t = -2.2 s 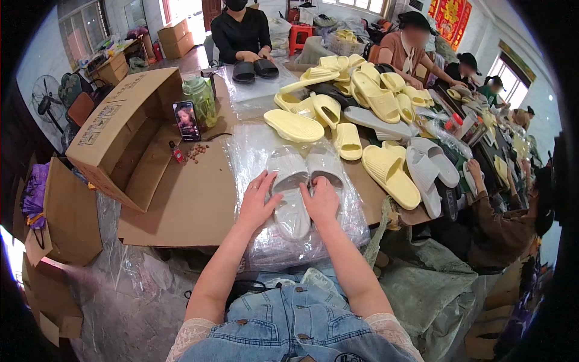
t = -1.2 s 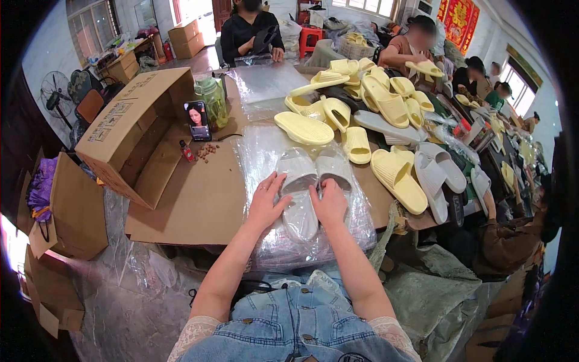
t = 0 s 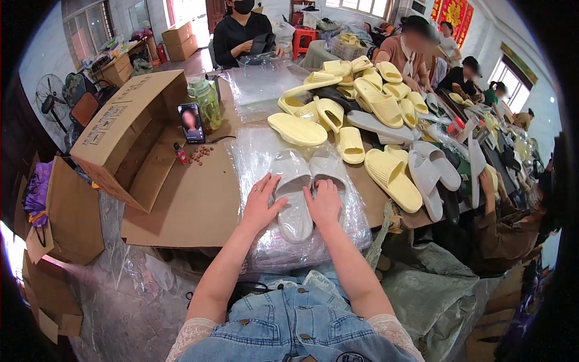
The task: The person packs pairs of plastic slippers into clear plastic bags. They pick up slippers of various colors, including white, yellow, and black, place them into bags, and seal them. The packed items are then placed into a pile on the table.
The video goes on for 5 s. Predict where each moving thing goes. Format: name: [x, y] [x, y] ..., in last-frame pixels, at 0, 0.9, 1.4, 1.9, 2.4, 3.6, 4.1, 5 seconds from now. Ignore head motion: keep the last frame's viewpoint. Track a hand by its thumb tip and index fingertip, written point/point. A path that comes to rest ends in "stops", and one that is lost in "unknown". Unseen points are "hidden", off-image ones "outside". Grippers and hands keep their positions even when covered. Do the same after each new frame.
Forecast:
bagged pair of grey slippers: [308, 189] [385, 265] [409, 288] hidden hidden hidden hidden hidden
pair of light grey slippers: hidden [450, 163] [450, 163] [449, 160] [441, 159] [302, 200] [301, 204] [328, 199]
left hand: [285, 201]/[277, 176] [278, 196]/[275, 190] [276, 198]/[273, 190] [274, 199]/[272, 190] [274, 203]/[271, 194] [280, 203]/[280, 188] [287, 199]/[278, 183] [281, 202]/[278, 191]
right hand: [305, 189]/[317, 185] [397, 263]/[403, 260] [415, 273]/[418, 273] [455, 178]/[461, 172] [446, 161]/[449, 165] [321, 199]/[324, 190] [312, 205]/[315, 195] [332, 194]/[342, 197]

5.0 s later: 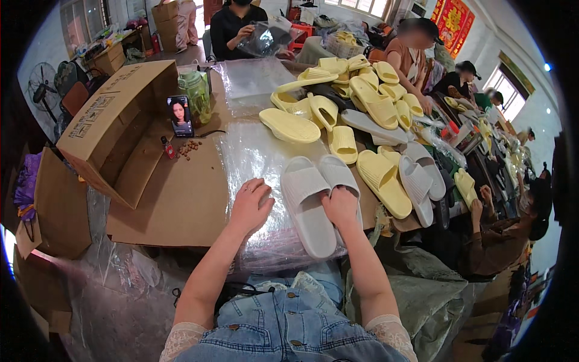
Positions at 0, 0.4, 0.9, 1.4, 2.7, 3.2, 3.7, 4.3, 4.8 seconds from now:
pair of light grey slippers: [318, 199] [340, 202] [369, 233] [352, 239] [299, 218] [294, 193] [303, 195] [301, 193] [298, 193]
clear plastic bag: [267, 186] [267, 186] [267, 186] [281, 192] [298, 201] [300, 203] [295, 204] [295, 201] [295, 199]
left hand: [271, 201]/[268, 189] [272, 203]/[268, 188] [287, 235]/[290, 214] [282, 210]/[281, 207] [313, 245]/[318, 239] [302, 264]/[306, 254] [287, 206]/[289, 180] [275, 194]/[275, 175] [274, 194]/[273, 175]
right hand: [322, 194]/[333, 197] [349, 200]/[350, 207] [381, 232]/[376, 227] [363, 244]/[361, 236] [305, 224]/[316, 226] [294, 194]/[306, 187] [318, 269]/[310, 251] [301, 214]/[309, 207] [295, 192]/[309, 196]

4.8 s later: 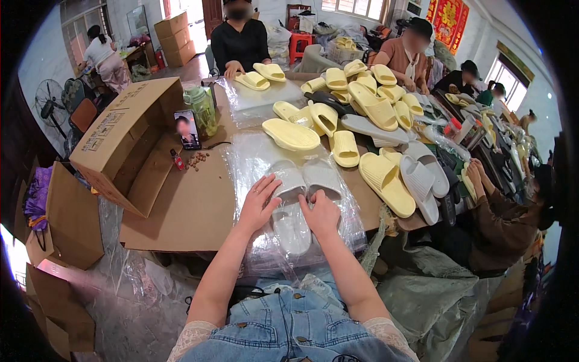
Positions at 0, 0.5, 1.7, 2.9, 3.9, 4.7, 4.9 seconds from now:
pair of light grey slippers: [305, 199] [304, 198] [305, 199] [304, 198] [430, 260] hidden hidden
clear plastic bag: [300, 205] [301, 204] [301, 203] [302, 205] [431, 264] hidden hidden
left hand: [280, 200]/[279, 182] [279, 201]/[277, 183] [280, 201]/[278, 182] [280, 202]/[278, 182] [273, 201]/[268, 188] stops
right hand: [301, 198]/[315, 201] [300, 199]/[313, 201] [301, 199]/[314, 202] [300, 200]/[312, 199] [432, 248]/[427, 255] [422, 185]/[422, 188] [429, 167]/[426, 169]

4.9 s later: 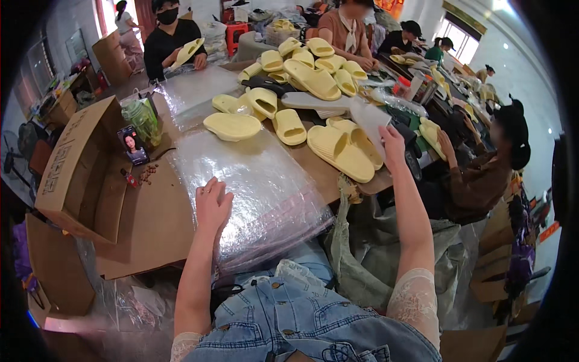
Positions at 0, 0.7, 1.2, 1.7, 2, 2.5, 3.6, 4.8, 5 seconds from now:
pair of light grey slippers: [373, 129] [251, 169] [238, 191] [241, 190] [243, 193] [241, 193] [335, 192] [289, 258] [299, 244]
left hand: [229, 196]/[223, 185] [229, 197]/[223, 184] [216, 197]/[225, 190] [215, 190]/[225, 184] [218, 189]/[226, 184] [229, 192]/[231, 185] [253, 234]/[250, 200] [259, 187]/[259, 186] [261, 194]/[260, 191]
right hand: [380, 127]/[377, 130] [258, 170]/[259, 166] [223, 194]/[225, 182] [247, 187]/[256, 171] [262, 195]/[261, 181] [237, 183]/[253, 184] [345, 189]/[344, 182] [306, 249]/[295, 239] [313, 238]/[315, 232]

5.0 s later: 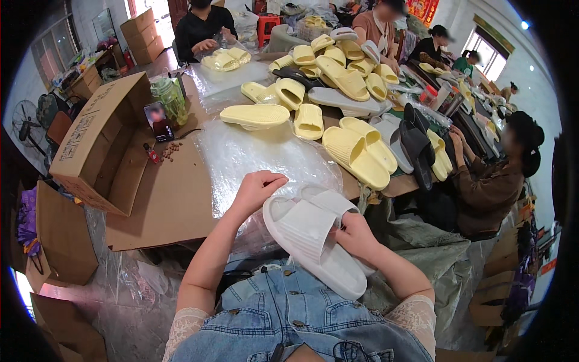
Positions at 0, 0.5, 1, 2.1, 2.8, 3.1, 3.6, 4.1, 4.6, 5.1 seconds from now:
pair of light grey slippers: [317, 235] [314, 223] [279, 196] [279, 184] [279, 184] [279, 184] [279, 184] [275, 179] [279, 190] [384, 241]
clear plastic bag: [271, 176] [274, 180] [277, 187] [278, 194] [279, 191] [278, 191] [276, 189] [273, 185] [278, 194] [383, 241]
left hand: [283, 182]/[283, 179] [307, 200]/[309, 195] [313, 222]/[316, 214] [252, 250]/[261, 220] [237, 249]/[242, 243] [233, 228]/[232, 229] [237, 221]/[235, 225] [235, 210]/[230, 211] [232, 189]/[227, 171] [239, 196]/[238, 183]
right hand: [329, 232]/[332, 226] [309, 215]/[322, 217] [279, 196]/[291, 198] [352, 237]/[345, 229] [339, 218]/[338, 217] [336, 200]/[334, 205] [296, 194]/[302, 182] [268, 175]/[284, 172] [284, 183]/[292, 185] [392, 234]/[393, 234]

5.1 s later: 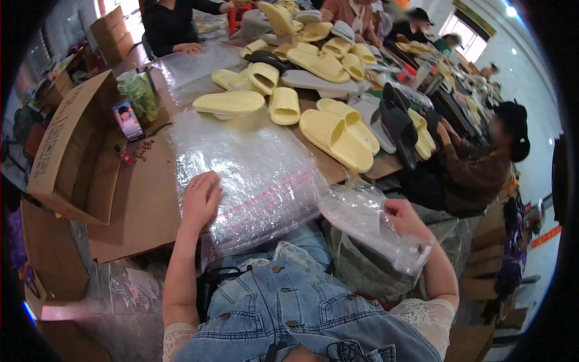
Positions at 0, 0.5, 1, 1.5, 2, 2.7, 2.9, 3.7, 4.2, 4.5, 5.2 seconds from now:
pair of light grey slippers: [373, 226] [375, 243] hidden hidden hidden hidden hidden hidden hidden hidden hidden
pair of yellow slippers: [339, 135] [339, 135] [339, 135] [339, 135] [360, 161] [309, 198] [275, 191] [250, 158] [251, 159] [253, 166] [253, 166]
clear plastic bag: [373, 226] [374, 244] hidden hidden hidden hidden hidden hidden hidden hidden hidden
clear plastic bag: [249, 181] [249, 181] [249, 181] [249, 181] [253, 176] [251, 172] [257, 171] [247, 169] [248, 172] [257, 181] [258, 181]
left hand: [218, 190]/[216, 176] [216, 192]/[214, 179] [226, 199]/[221, 181] [270, 225]/[264, 187] [262, 203]/[263, 193] [271, 193]/[274, 180] [277, 199]/[281, 184] [264, 222]/[270, 208] [271, 235]/[271, 206] [224, 244]/[235, 218] [233, 243]/[230, 240]
right hand: [381, 218]/[381, 218] [381, 232]/[383, 233] [367, 169]/[370, 168] [341, 131]/[345, 124] [366, 159]/[365, 149] [301, 199]/[306, 194] [274, 191]/[279, 187] [249, 156]/[252, 154] [248, 160]/[253, 150] [309, 230]/[296, 219] [330, 206]/[328, 203]

